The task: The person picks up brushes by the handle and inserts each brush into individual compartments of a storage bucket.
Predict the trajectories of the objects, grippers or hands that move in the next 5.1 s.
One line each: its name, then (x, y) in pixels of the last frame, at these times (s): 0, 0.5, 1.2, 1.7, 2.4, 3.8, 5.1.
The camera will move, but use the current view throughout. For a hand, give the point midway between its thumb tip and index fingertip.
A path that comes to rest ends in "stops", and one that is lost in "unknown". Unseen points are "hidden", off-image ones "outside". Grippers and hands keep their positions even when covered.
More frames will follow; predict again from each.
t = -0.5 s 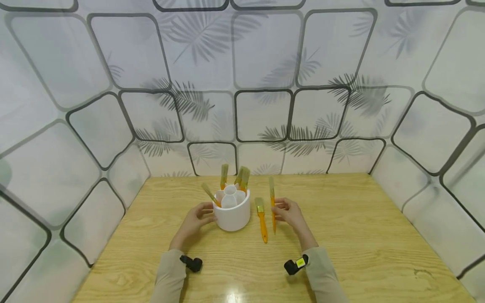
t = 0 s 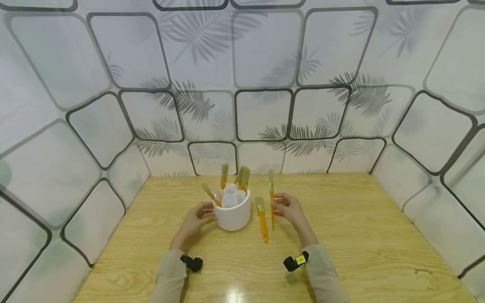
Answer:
narrow orange-handled paintbrush: (272, 199) (272, 192) (264, 184) (261, 178) (258, 174) (245, 176) (241, 186)
right hand: (271, 199) (271, 194) (264, 188) (261, 184) (257, 178) (245, 181) (241, 186)

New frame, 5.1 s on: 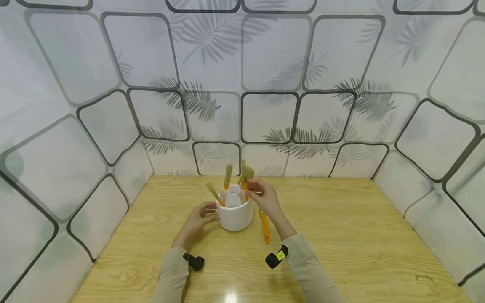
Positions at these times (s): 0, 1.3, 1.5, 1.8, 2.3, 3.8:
right hand: (246, 186) (260, 191) (262, 193) (262, 197) (262, 201) (264, 207)

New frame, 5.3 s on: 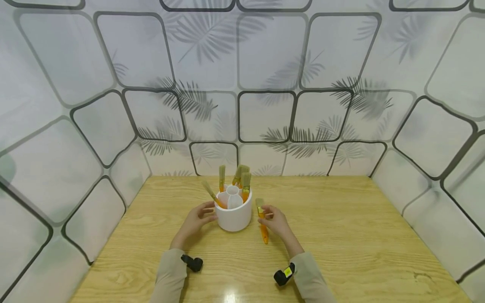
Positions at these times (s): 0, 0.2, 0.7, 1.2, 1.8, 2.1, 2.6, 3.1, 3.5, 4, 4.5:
right hand: (260, 213) (259, 214) (260, 216) (262, 215) (261, 218) (266, 223) (267, 219) (268, 220) (267, 222) (266, 223) (264, 218)

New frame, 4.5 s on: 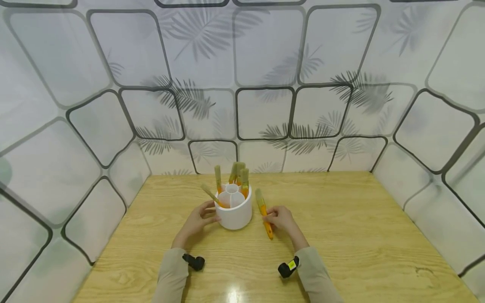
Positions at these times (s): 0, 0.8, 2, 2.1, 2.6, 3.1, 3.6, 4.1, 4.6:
wide orange-handled paintbrush: (264, 214) (266, 209) (267, 191) (267, 191) (265, 186) (263, 183) (261, 179) (260, 176) (257, 175)
right hand: (264, 216) (265, 209) (266, 195) (266, 194) (264, 191) (262, 188) (260, 186) (258, 183) (256, 181)

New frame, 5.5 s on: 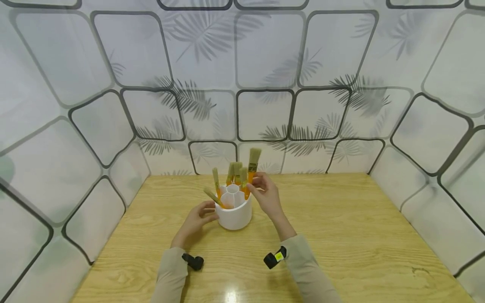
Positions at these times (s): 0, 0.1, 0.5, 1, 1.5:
wide orange-handled paintbrush: (251, 175) (251, 175) (248, 178) (245, 181) (240, 191)

